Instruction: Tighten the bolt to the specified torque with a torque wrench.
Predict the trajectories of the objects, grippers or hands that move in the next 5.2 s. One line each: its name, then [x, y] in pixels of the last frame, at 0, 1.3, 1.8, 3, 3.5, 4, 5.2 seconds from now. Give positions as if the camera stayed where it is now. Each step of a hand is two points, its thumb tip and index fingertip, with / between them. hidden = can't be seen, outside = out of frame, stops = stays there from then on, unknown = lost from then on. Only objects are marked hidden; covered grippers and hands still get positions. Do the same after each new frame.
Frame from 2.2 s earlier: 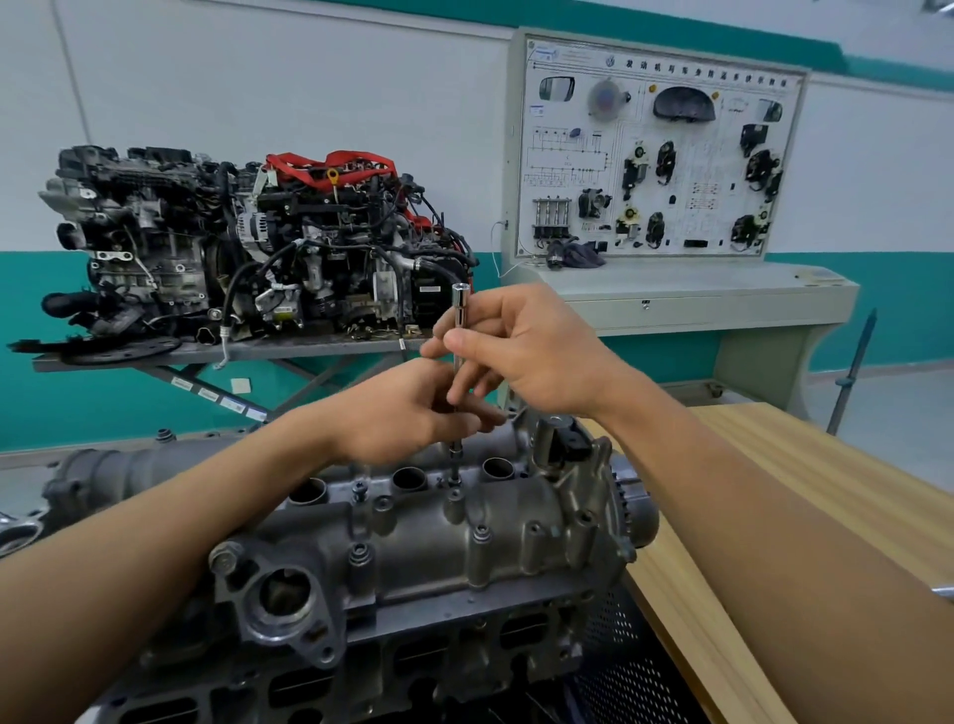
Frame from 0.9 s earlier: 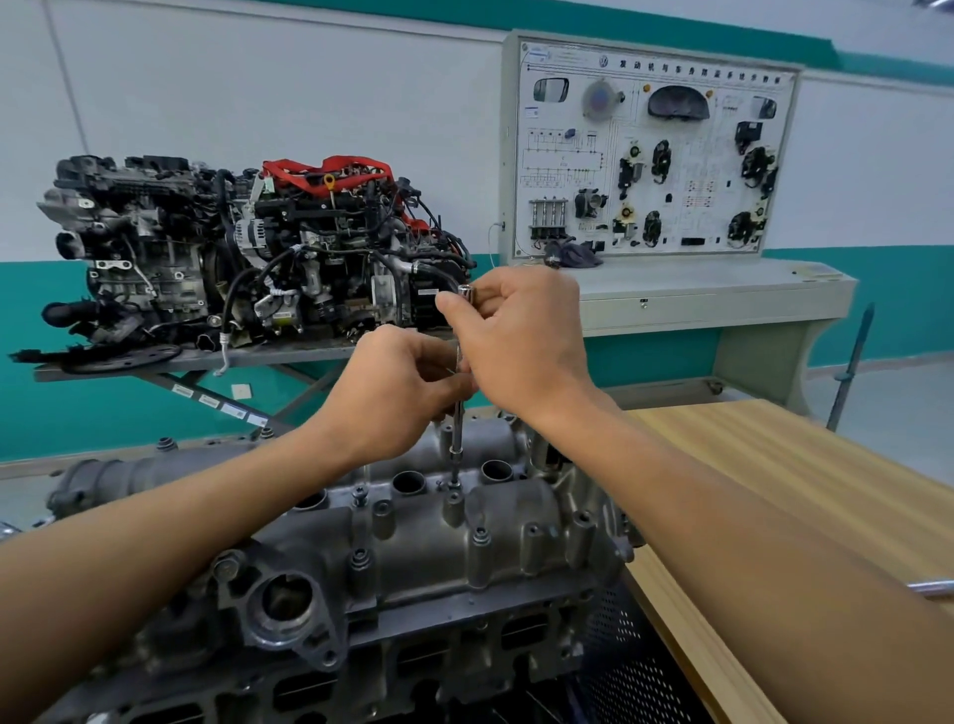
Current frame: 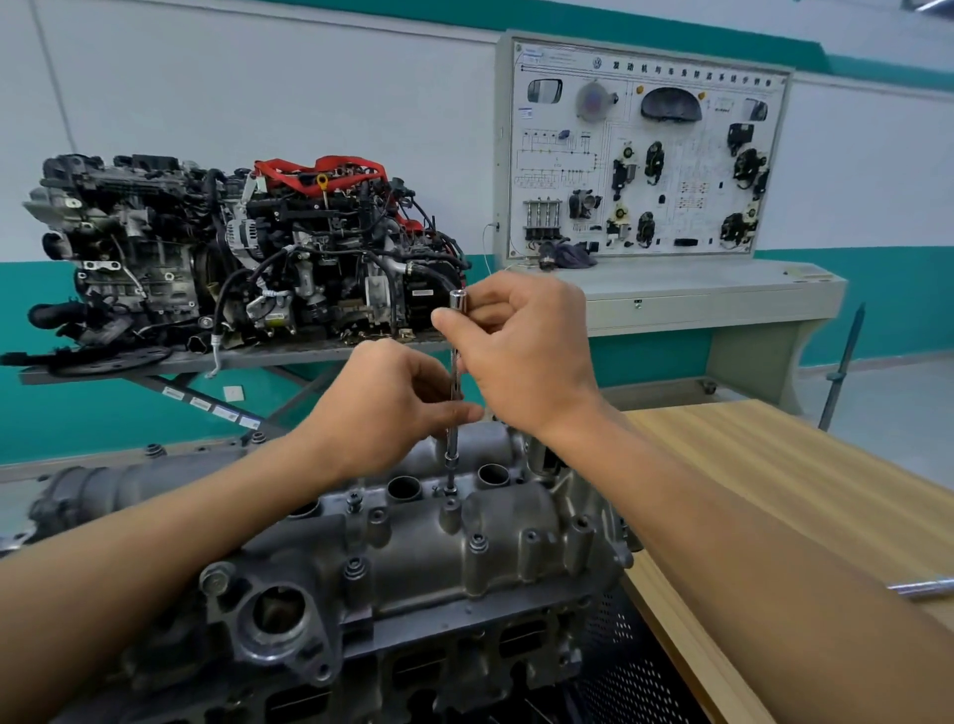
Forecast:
chrome extension bar with bit socket: [455, 388] [362, 351] [343, 390] [349, 397] [350, 402] [340, 397] [338, 402]
left hand: [481, 407]/[459, 411] [389, 401]/[371, 420] [366, 430]/[342, 454] [374, 436]/[370, 442] [373, 420]/[364, 431] [357, 420]/[370, 423] [352, 422]/[357, 431]
right hand: [444, 311]/[452, 316] [359, 293]/[347, 312] [344, 345]/[330, 373] [322, 358]/[339, 374] [305, 352]/[361, 360] [320, 352]/[327, 343] [319, 353]/[321, 372]

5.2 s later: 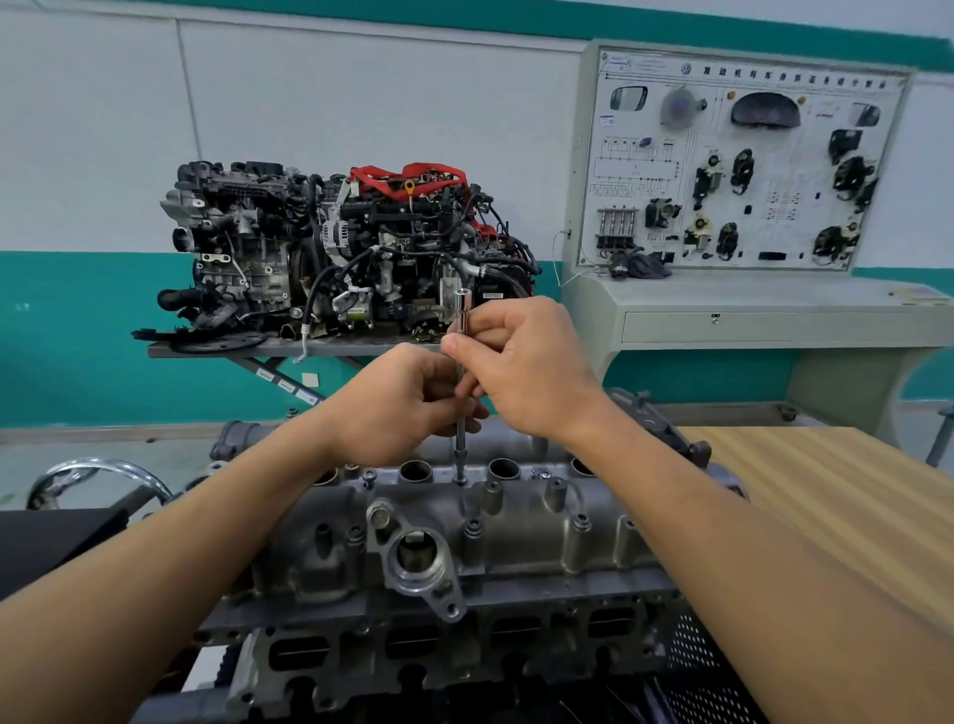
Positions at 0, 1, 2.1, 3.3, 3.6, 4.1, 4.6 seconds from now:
chrome extension bar with bit socket: [461, 384] [365, 363] [368, 373] [362, 376] [359, 379] [363, 381] [349, 384]
left hand: [469, 403]/[473, 411] [372, 419]/[367, 432] [385, 404]/[385, 411] [382, 397]/[387, 395] [378, 388]/[390, 390] [385, 396]/[387, 395] [385, 394]/[386, 402]
right hand: [449, 339]/[450, 355] [357, 299]/[338, 312] [357, 328]/[360, 331] [352, 330]/[356, 342] [342, 335]/[344, 334] [341, 331]/[360, 342] [362, 335]/[341, 329]

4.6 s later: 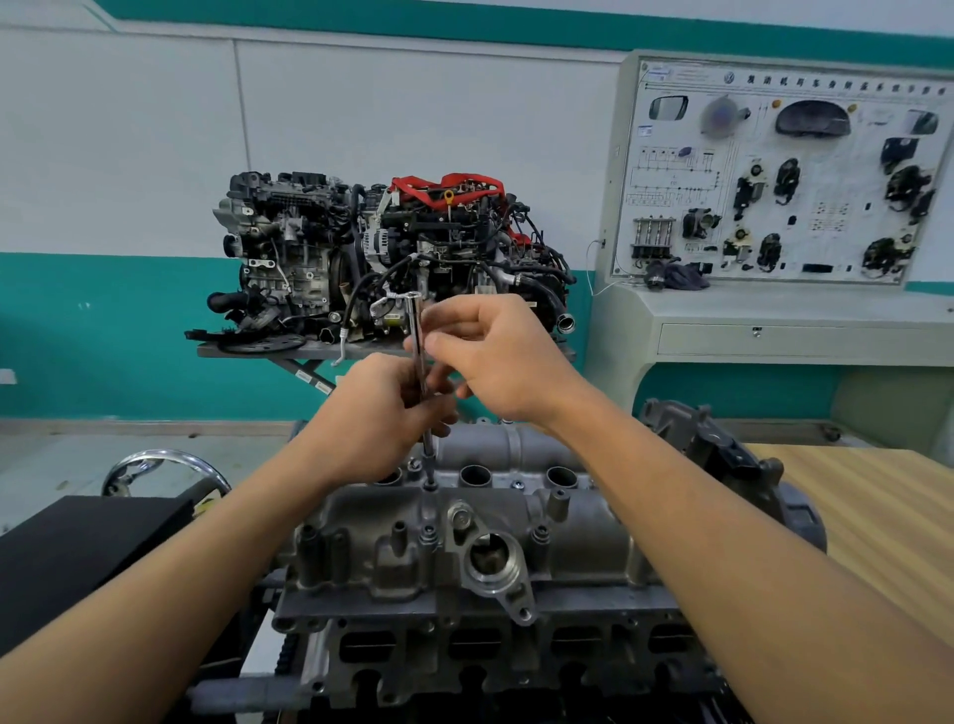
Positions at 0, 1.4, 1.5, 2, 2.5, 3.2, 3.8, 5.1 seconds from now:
chrome extension bar with bit socket: [420, 388] [322, 368] [322, 371] [331, 375] [329, 373] [331, 378] [327, 379] [323, 381]
left hand: [452, 399]/[455, 407] [345, 420]/[339, 422] [347, 422]/[344, 420] [340, 430]/[350, 420] [352, 419]/[352, 410] [352, 406]/[336, 415] [344, 404]/[348, 411] [335, 409]/[346, 400]
right hand: [434, 341]/[417, 335] [308, 310]/[300, 325] [308, 315]/[300, 328] [329, 327]/[315, 338] [327, 334]/[315, 332] [310, 359]/[340, 356] [323, 344]/[308, 350] [313, 348]/[302, 343]

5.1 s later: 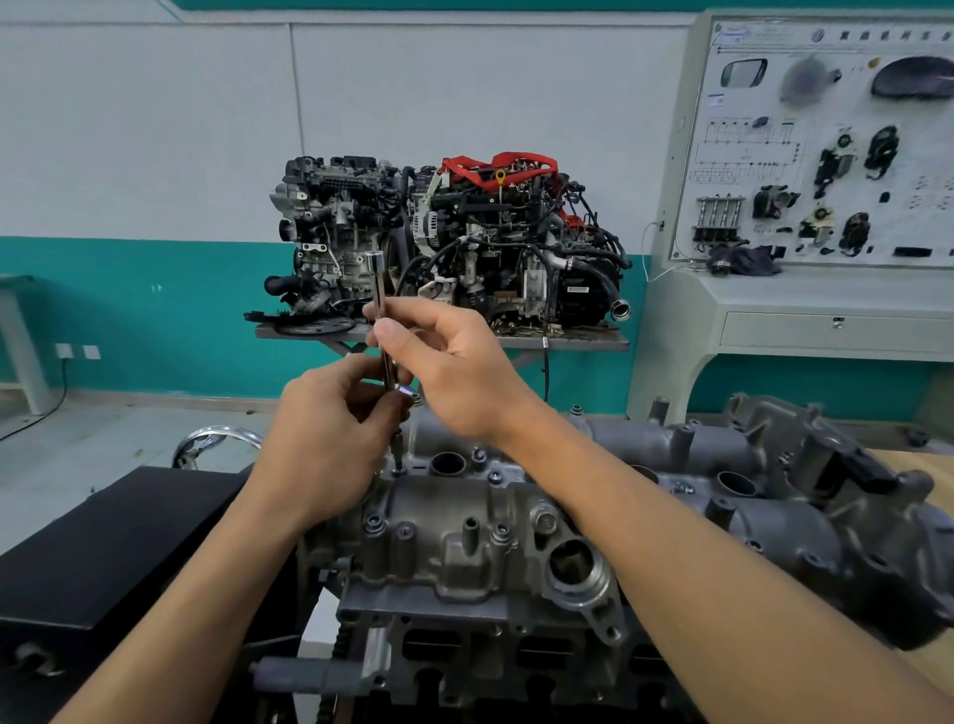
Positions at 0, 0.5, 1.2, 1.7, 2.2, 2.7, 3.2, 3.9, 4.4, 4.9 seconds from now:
chrome extension bar with bit socket: [388, 363] [383, 368] [397, 367] [441, 285] outside outside outside [858, 257] [462, 382] [423, 318]
red-handled ratchet wrench: hidden hidden hidden hidden hidden outside hidden hidden hidden [628, 71]
left hand: [399, 392]/[412, 383] [405, 393]/[411, 407] [404, 394]/[421, 391] [443, 333]/[467, 324] outside outside outside outside/[786, 303] [628, 145]/[541, 233] [458, 146]/[425, 224]
right hand: [379, 327]/[368, 322] [374, 345]/[356, 344] [374, 331]/[398, 376] [419, 245]/[436, 309] outside outside outside [922, 175]/outside [598, 161]/[686, 263] [562, 165]/[600, 259]

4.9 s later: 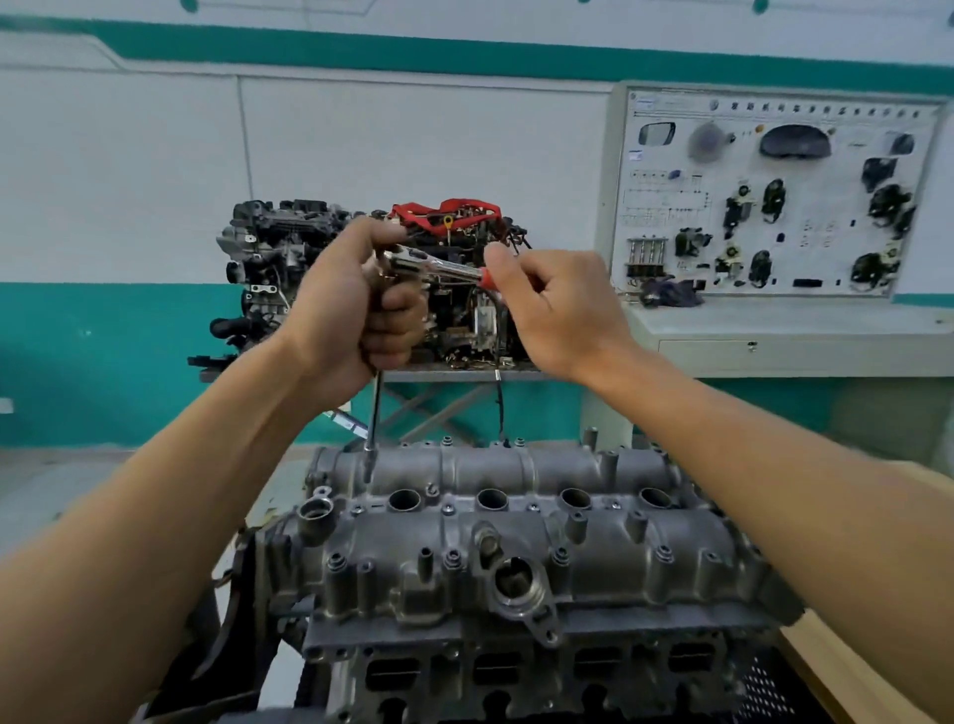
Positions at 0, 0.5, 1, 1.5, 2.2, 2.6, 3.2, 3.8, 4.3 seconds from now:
chrome extension bar with bit socket: [379, 373] [357, 395] [353, 407] [358, 406] [347, 409] [407, 379] [450, 415] [456, 446] [455, 420]
red-handled ratchet wrench: [486, 278] [420, 315] [382, 331] [432, 322] [395, 324] [444, 289] [548, 323] [566, 335] [555, 343]
left hand: [404, 232]/[378, 297] [374, 267]/[340, 317] [366, 278]/[366, 334] [374, 282]/[371, 324] [343, 285]/[338, 328] [408, 240]/[403, 284] [456, 288]/[448, 326] [478, 288]/[465, 336] [472, 289]/[474, 330]
right hand: [490, 245]/[525, 319] [442, 261]/[468, 321] [406, 293]/[416, 336] [473, 285]/[474, 346] [429, 285]/[444, 352] [516, 233]/[525, 295] [560, 293]/[560, 338] [569, 301]/[552, 338] [543, 298]/[532, 343]

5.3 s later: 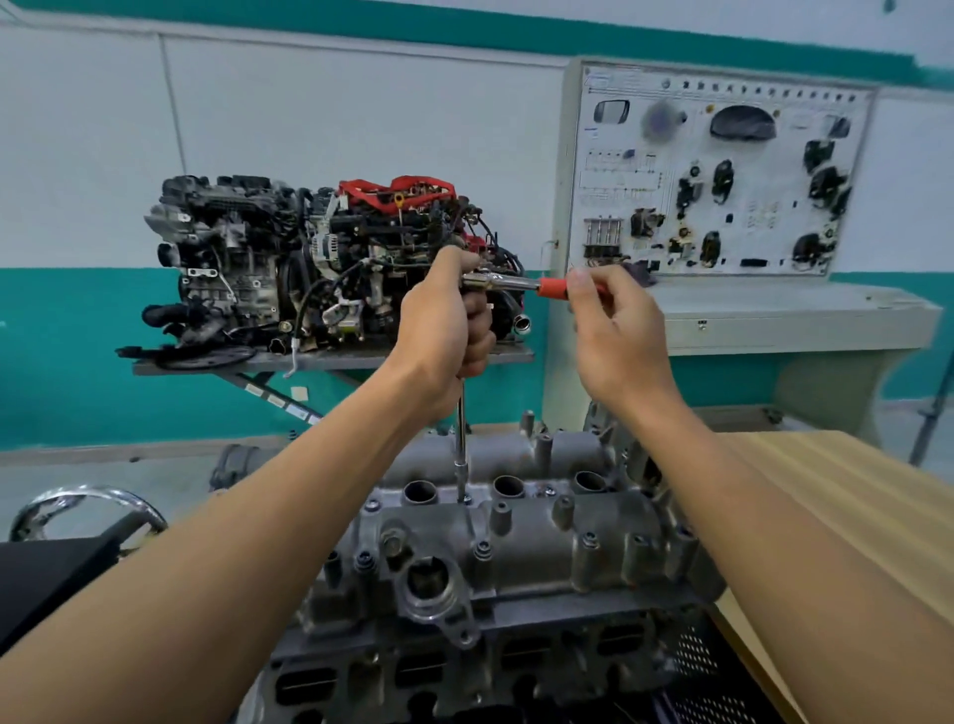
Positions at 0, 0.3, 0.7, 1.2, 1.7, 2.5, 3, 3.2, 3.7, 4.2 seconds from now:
chrome extension bar with bit socket: [461, 391] [464, 397] [469, 392] [466, 399] [468, 395] [469, 387] [466, 397] [470, 417] [472, 400] [489, 412]
red-handled ratchet wrench: [547, 287] [552, 300] [556, 289] [556, 297] [550, 296] [548, 290] [556, 301] [550, 296] [572, 299] [599, 302]
left hand: [472, 264]/[454, 312] [474, 277]/[455, 321] [473, 270]/[451, 313] [476, 276]/[452, 315] [477, 274]/[458, 310] [479, 270]/[452, 301] [479, 271]/[459, 314] [484, 276]/[472, 319] [490, 273]/[472, 320] [519, 271]/[488, 331]
right hand: [577, 267]/[562, 289] [580, 281]/[564, 299] [588, 270]/[574, 292] [587, 278]/[573, 300] [578, 278]/[571, 302] [575, 272]/[569, 295] [586, 289]/[574, 307] [569, 287]/[547, 301] [596, 273]/[578, 280] [624, 271]/[607, 306]

